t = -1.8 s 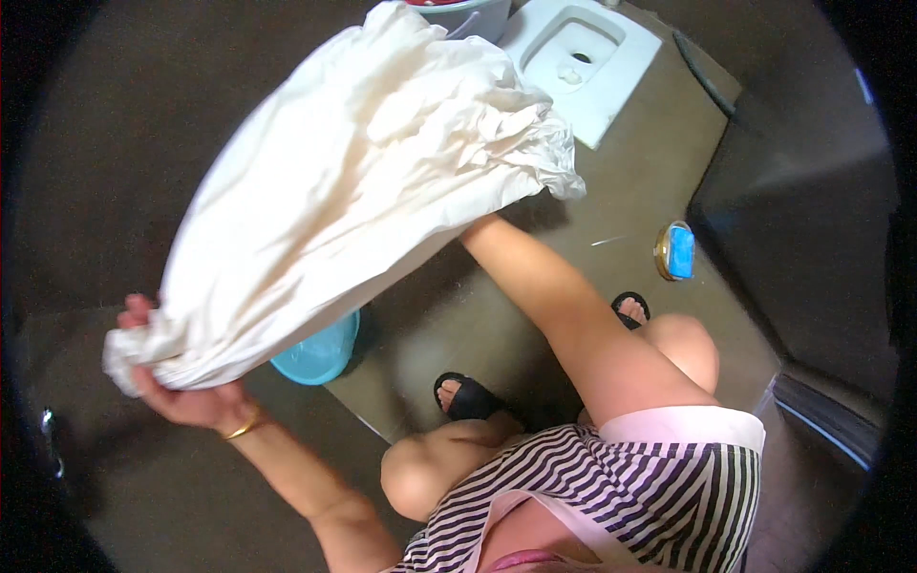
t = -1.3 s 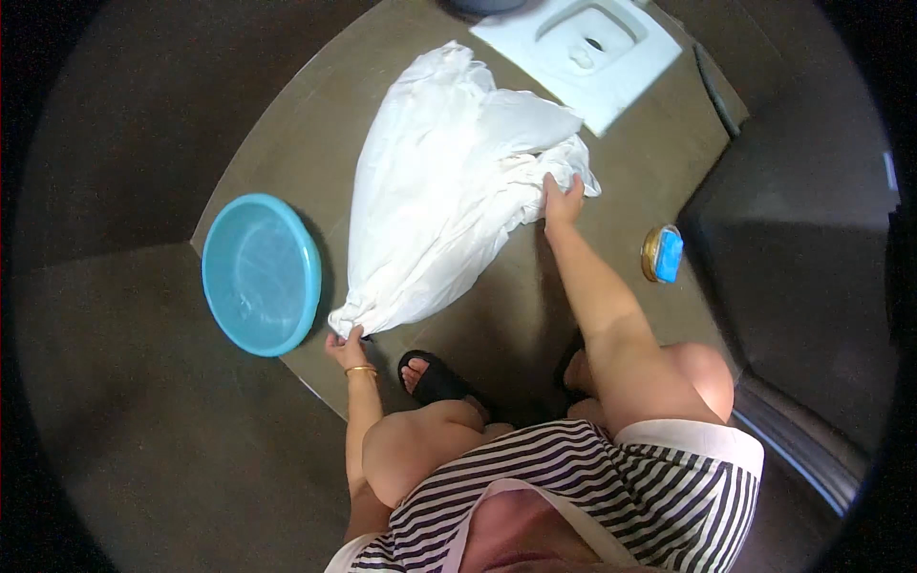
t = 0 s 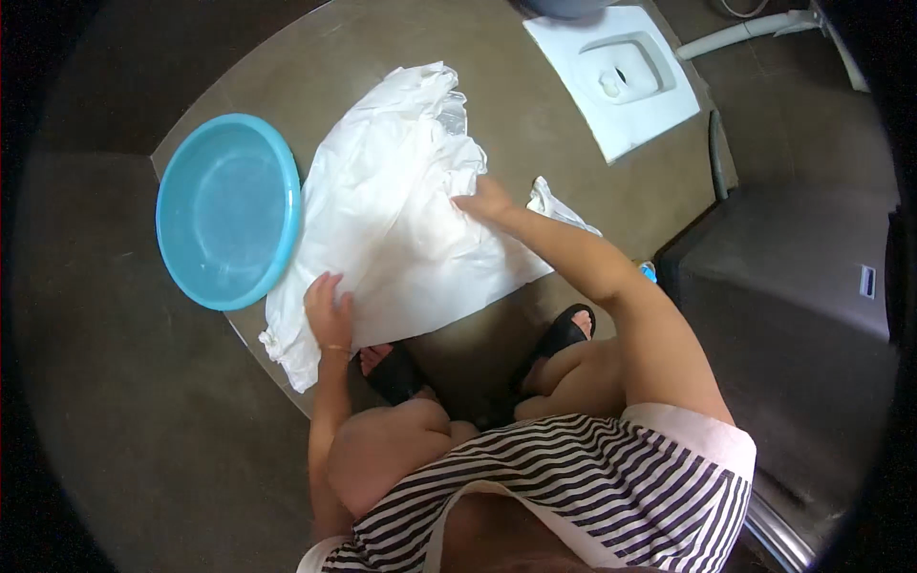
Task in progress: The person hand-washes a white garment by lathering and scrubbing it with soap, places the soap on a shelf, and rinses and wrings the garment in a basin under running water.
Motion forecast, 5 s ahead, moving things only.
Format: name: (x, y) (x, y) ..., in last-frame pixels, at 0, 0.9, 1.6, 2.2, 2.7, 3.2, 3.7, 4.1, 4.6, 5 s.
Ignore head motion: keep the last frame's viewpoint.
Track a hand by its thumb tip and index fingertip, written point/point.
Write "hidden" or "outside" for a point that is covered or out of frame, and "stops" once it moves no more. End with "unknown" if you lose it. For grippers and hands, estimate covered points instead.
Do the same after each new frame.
white garment: (401, 222) (391, 231) (395, 230) (407, 221) (380, 223) (434, 197) (427, 200) (415, 224) (416, 222) (431, 215)
left hand: (342, 299)/(333, 278) (362, 271)/(392, 260) (305, 282)/(303, 268) (319, 290)/(292, 269) (281, 171)/(284, 166) (202, 233)/(207, 226) (424, 224)/(434, 187) (423, 299)/(413, 288) (343, 281)/(329, 258) (400, 215)/(395, 192)
right hand: (459, 197)/(476, 183) (417, 347)/(391, 328) (530, 165)/(537, 155) (580, 171)/(573, 165) (446, 209)/(448, 196) (712, 140)/(710, 140) (543, 154)/(554, 128) (516, 172)/(521, 167) (530, 239)/(535, 193) (548, 154)/(540, 140)

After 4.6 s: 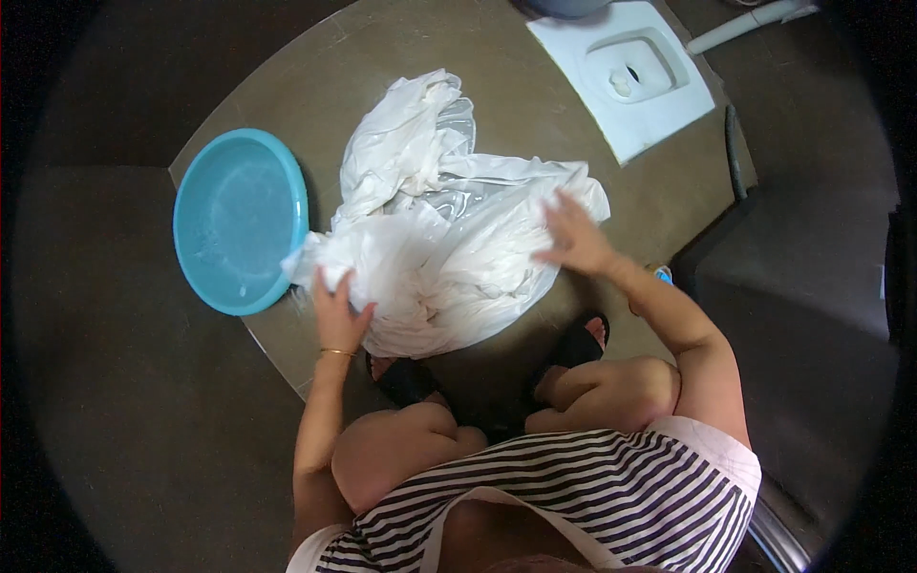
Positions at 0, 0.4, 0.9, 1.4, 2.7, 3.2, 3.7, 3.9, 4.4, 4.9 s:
white garment: (430, 236) (441, 233) (439, 216) (450, 214) (444, 201) (621, 152) (688, 354) (646, 444) outside (731, 487)
left hand: (361, 294)/(346, 274) (407, 238)/(401, 215) (354, 317)/(329, 301) (382, 297)/(373, 276) (402, 297)/(413, 262) (577, 359)/(546, 241) (574, 512)/(526, 420) outside/(553, 556) outside outside/(540, 562)
right hand: (544, 250)/(549, 203) (558, 165)/(550, 151) (461, 247)/(468, 237) (443, 209)/(446, 195) (540, 218)/(544, 191) (602, 368)/(577, 351) (710, 439)/(569, 477) (660, 464)/(516, 502) unknown

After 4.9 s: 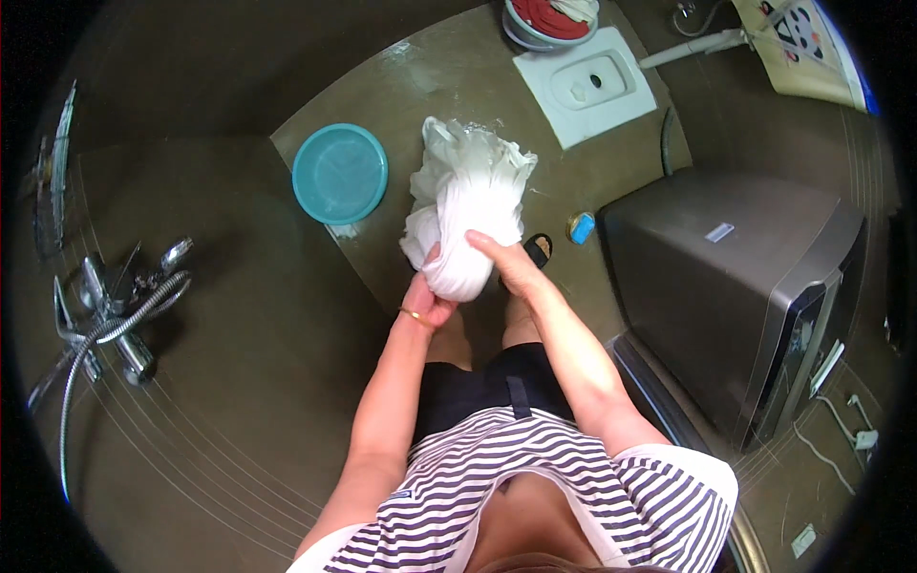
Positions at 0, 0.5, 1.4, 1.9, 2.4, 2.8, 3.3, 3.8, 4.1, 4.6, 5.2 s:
white garment: (463, 208) (474, 268) (481, 233) (498, 238) (500, 238) (478, 248) (474, 243) (462, 238) (473, 225) (485, 248) (450, 272)
left hand: (438, 246)/(460, 241) (449, 314)/(484, 311) (474, 325)/(446, 284) (527, 344)/(534, 343) (408, 266)/(424, 242) (462, 247)/(490, 255) (430, 274)/(464, 256) (449, 304)/(491, 306) (500, 274)/(505, 279) (458, 241)/(487, 246) (414, 287)/(446, 276)
right hand: (476, 233)/(467, 216) (528, 251)/(457, 247) (521, 210)/(481, 189) (484, 241)/(481, 259) (486, 240)/(475, 251) (480, 260)/(494, 262) (539, 249)/(507, 259) (468, 221)/(447, 231) (461, 227)/(460, 220) (469, 247)/(473, 241) (518, 258)/(478, 272)

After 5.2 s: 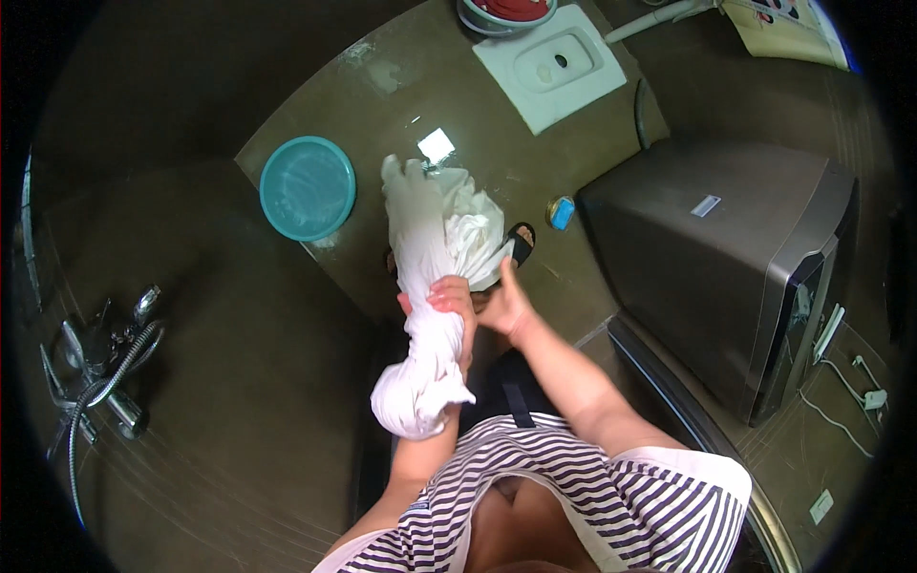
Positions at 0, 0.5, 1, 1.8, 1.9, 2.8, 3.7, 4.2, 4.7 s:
white garment: (434, 279) (462, 256) (473, 267) (458, 271) (457, 271) (413, 259) (443, 273) (404, 336) (457, 305)
left hand: (398, 298)/(431, 285) (457, 308)/(491, 308) (504, 278)/(513, 288) (436, 282)/(474, 268) (431, 300)/(469, 276) (488, 275)/(473, 257) (383, 328)/(422, 301) (499, 311)/(501, 301) (476, 281)/(456, 255)
right hand: (507, 255)/(466, 271) (462, 217)/(441, 222) (466, 233)/(477, 207) (545, 215)/(513, 214) (501, 247)/(499, 224) (449, 225)/(447, 200) (551, 233)/(464, 197) (423, 251)/(426, 250) (425, 239)/(435, 234)

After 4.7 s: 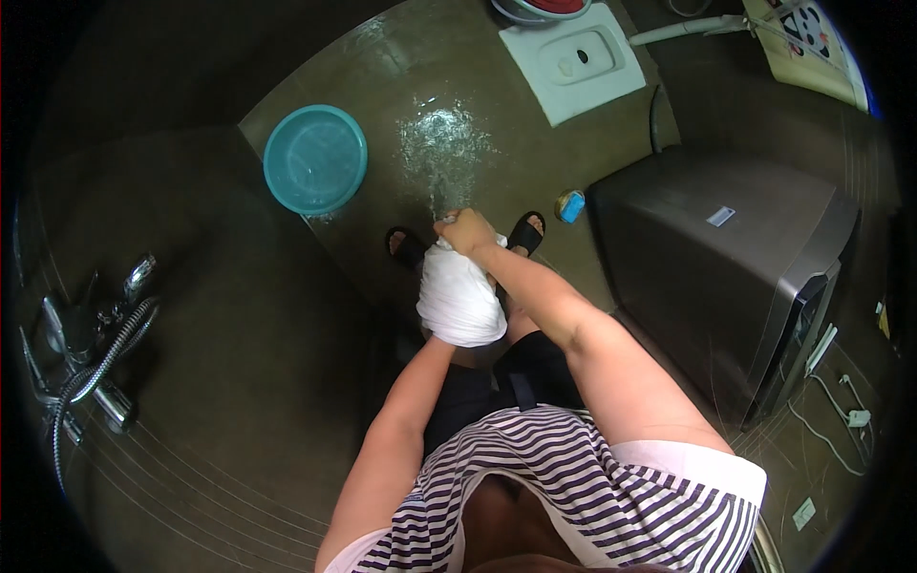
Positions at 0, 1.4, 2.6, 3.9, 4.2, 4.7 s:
white garment: (458, 294) (302, 160) stops
yellow soap dish with blue soap bar: (570, 206) (570, 206) (538, 205) hidden hidden hidden
left hand: (493, 272)/(473, 244) (392, 267)/(395, 260) (476, 235)/(473, 231) (339, 422)/(334, 415) (402, 424)/(398, 417) (400, 450)/(392, 444)
right hand: (437, 225)/(445, 220) (545, 244)/(544, 242) (526, 216)/(555, 201) unknown

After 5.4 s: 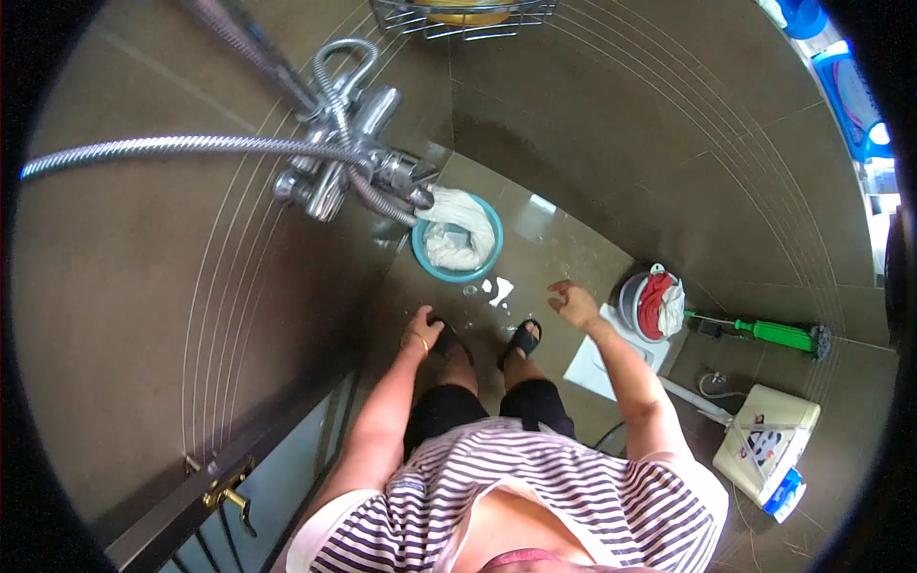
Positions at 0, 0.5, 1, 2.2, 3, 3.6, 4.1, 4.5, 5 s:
white garment: (457, 229) (457, 229) (457, 229) (451, 253) (495, 262) (482, 256) (482, 258) (485, 253) (477, 261)
chrome faucet lever: (411, 186) (386, 186) (342, 199) hidden hidden hidden hidden hidden hidden
left hand: (443, 323)/(429, 307) (456, 185)/(421, 168) (487, 280)/(469, 256) (471, 301)/(473, 290) (456, 283)/(462, 270) (452, 240)/(447, 232) (462, 265)/(458, 248) (450, 250)/(450, 239) (448, 260)/(446, 259)
right hand: (552, 303)/(552, 291) (537, 317)/(533, 306) (556, 318)/(558, 307) (470, 260)/(466, 255) (512, 264)/(521, 261) (511, 269)/(511, 258) (462, 266)/(458, 251) (466, 281)/(460, 274) (526, 248)/(512, 251)

